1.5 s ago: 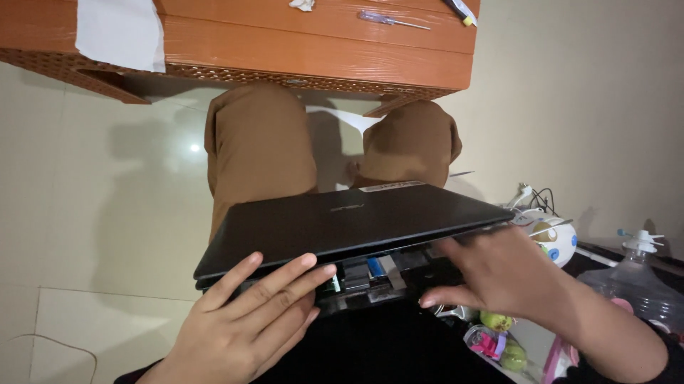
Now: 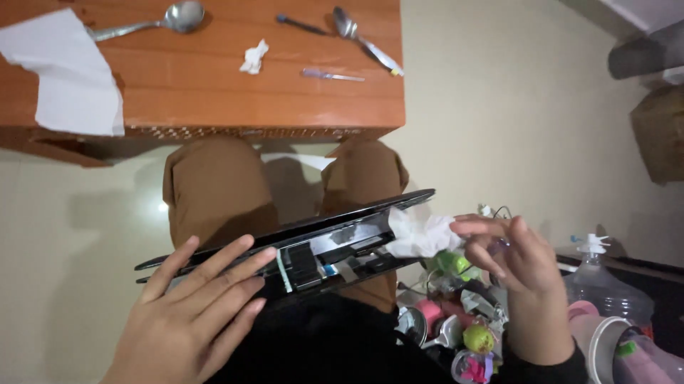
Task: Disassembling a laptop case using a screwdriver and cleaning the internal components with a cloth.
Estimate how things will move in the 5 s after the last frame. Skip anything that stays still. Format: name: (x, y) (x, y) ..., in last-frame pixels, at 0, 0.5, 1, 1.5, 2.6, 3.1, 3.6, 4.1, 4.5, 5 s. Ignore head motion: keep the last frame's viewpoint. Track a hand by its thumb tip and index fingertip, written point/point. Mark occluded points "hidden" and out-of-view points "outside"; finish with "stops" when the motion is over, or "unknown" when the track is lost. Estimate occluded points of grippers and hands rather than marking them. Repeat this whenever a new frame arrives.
black ASUS laptop: (299, 251) (315, 270) (306, 290) (295, 278) (298, 260) (314, 255) (301, 266) (302, 253) (302, 235) (310, 229)
larger crumpled white tissue: (421, 235) (392, 87) (367, 80) stops
purple-handled screwdriver: (502, 241) (423, 162) (439, 187) hidden (399, 260) (401, 260) (403, 260) (405, 275) (411, 251) (422, 257)
left hand: (257, 305)/(260, 286) (242, 324)/(255, 310) (224, 351)/(248, 334) (217, 343)/(238, 335) (177, 332)/(148, 278) (201, 334)/(164, 284) (148, 383)/(127, 272) (163, 278)/(197, 252) (141, 272)/(190, 246) (169, 332)/(218, 240)
right hand: (519, 216)/(460, 229) (439, 107)/(420, 98) (436, 137)/(421, 125) (428, 245)/(398, 215) (427, 238)/(404, 244) (410, 247)/(412, 244) (410, 247)/(415, 240) (443, 246)/(415, 242) (442, 213)/(412, 212) (447, 229)/(408, 209)

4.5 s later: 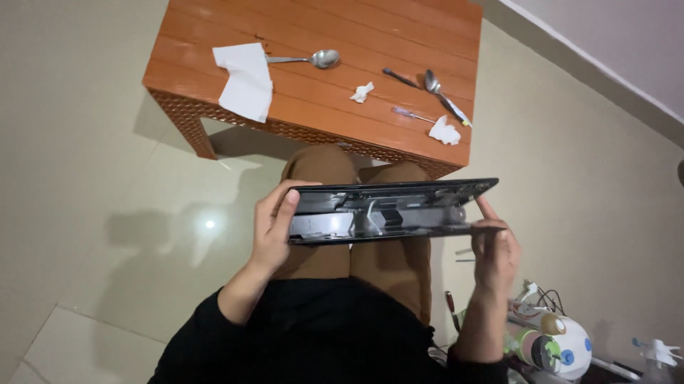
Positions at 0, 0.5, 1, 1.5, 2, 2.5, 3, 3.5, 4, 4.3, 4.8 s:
black ASUS laptop: (390, 211) (397, 208) (390, 202) (390, 198) (389, 198) (386, 189) (388, 193) (387, 191) (385, 189) (384, 184) (382, 182)
purple-handled screwdriver: (470, 260) (481, 266) (492, 273) hidden hidden hidden (430, 291) (399, 245) (392, 229) (380, 224) (382, 225)
left hand: (293, 191)/(321, 187) (303, 231)/(334, 193) (315, 232)/(332, 195) (322, 232)/(332, 193) (320, 227)/(332, 192) (319, 224)/(332, 190) (324, 232)/(333, 195) (320, 225)/(333, 190) (319, 220)/(329, 188) stops
right hand: (506, 229)/(476, 227) (510, 241)/(473, 224) (483, 249)/(485, 245) (359, 263)/(351, 256) (357, 268)/(351, 262) (495, 312)/(486, 309) (423, 292)/(440, 305) (418, 247)/(415, 241) (422, 251)/(400, 223) (409, 240)/(389, 221) (409, 241)/(392, 225)

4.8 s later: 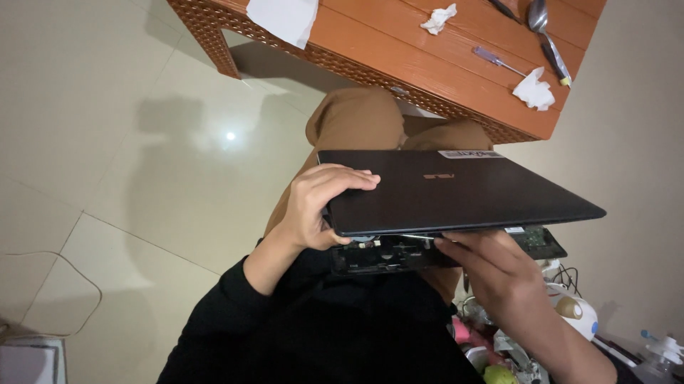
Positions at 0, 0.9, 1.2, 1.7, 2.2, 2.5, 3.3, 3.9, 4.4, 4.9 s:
purple-handled screwdriver: (430, 238) (428, 238) (428, 239) (428, 241) (424, 243) (422, 244) (415, 251) (432, 244) (427, 250) (423, 250)
right hand: (460, 263)/(443, 243) (458, 261)/(437, 245) (461, 263)/(438, 245) (461, 261)/(438, 246) (451, 259)/(433, 248) (443, 265)/(430, 245) (431, 269)/(421, 256) (450, 263)/(438, 252) (445, 269)/(433, 256) (445, 271)/(429, 257)

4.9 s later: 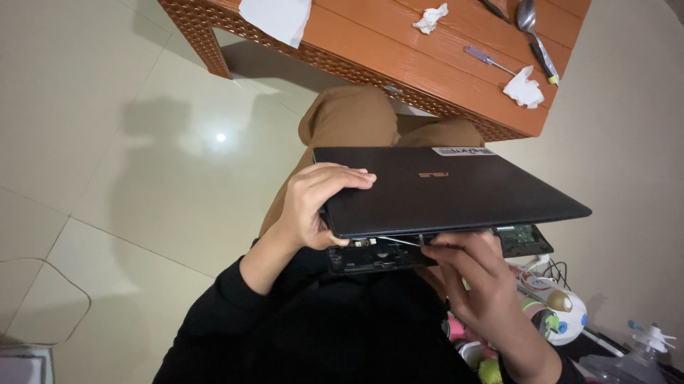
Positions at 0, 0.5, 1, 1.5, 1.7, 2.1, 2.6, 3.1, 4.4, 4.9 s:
right hand: (440, 267)/(425, 253) (424, 269)/(414, 257) (421, 267)/(416, 260) (445, 258)/(437, 250) (442, 259)/(431, 250) (434, 262)/(423, 252) (429, 270)/(417, 264) (430, 265)/(426, 257) (427, 266)/(426, 257) (426, 268)/(418, 261)

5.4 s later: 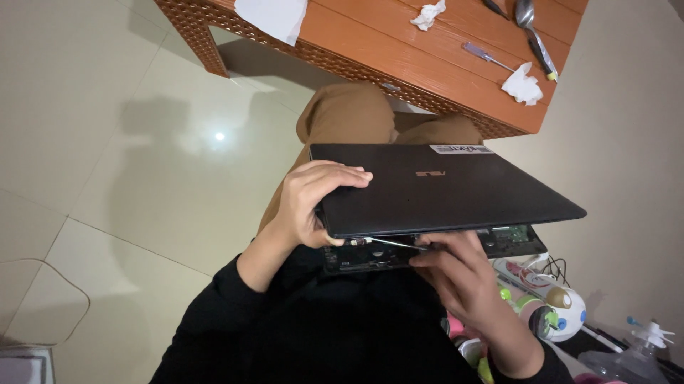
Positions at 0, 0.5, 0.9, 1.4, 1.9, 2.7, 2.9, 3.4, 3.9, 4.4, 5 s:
purple-handled screwdriver: (419, 247) (405, 238) (389, 238) (390, 242) (413, 244) (409, 240) (409, 242) (401, 243) (400, 245) (400, 238) (411, 241)
right hand: (421, 268)/(414, 264) (417, 263)/(404, 232) (398, 244)/(399, 236) (399, 246)/(400, 241) (420, 249)/(423, 239) (416, 243)/(420, 236) (417, 247)/(420, 237) (408, 248)/(410, 241) (408, 251)/(407, 245) (405, 239)/(408, 235) (417, 264)/(420, 234)

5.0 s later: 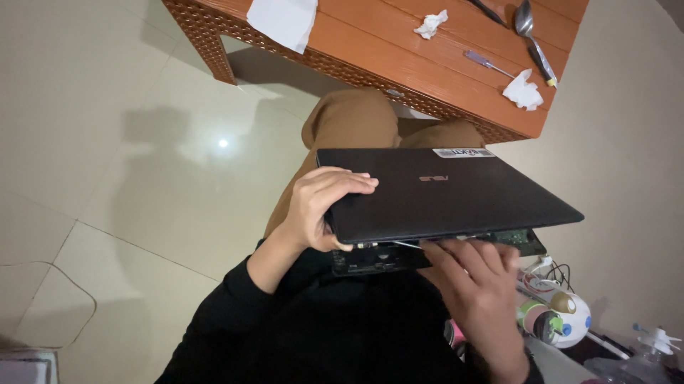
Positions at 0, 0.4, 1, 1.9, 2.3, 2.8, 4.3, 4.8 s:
purple-handled screwdriver: (417, 246) (422, 251) (408, 257) (502, 280) (436, 256) (427, 247) (436, 265) (434, 278)
left hand: (356, 251)/(370, 193) (365, 261)/(376, 193) (365, 262)/(374, 196) (361, 255)/(370, 196) (363, 257)/(372, 197) (363, 258)/(373, 196) (362, 254)/(372, 193) (360, 252)/(371, 192)
right hand: (423, 269)/(427, 240) (451, 262)/(432, 247) (436, 277)/(417, 256) (549, 278)/(552, 263) (446, 257)/(461, 248) (430, 251)/(448, 256) (451, 276)/(484, 272) (447, 294)/(484, 300)

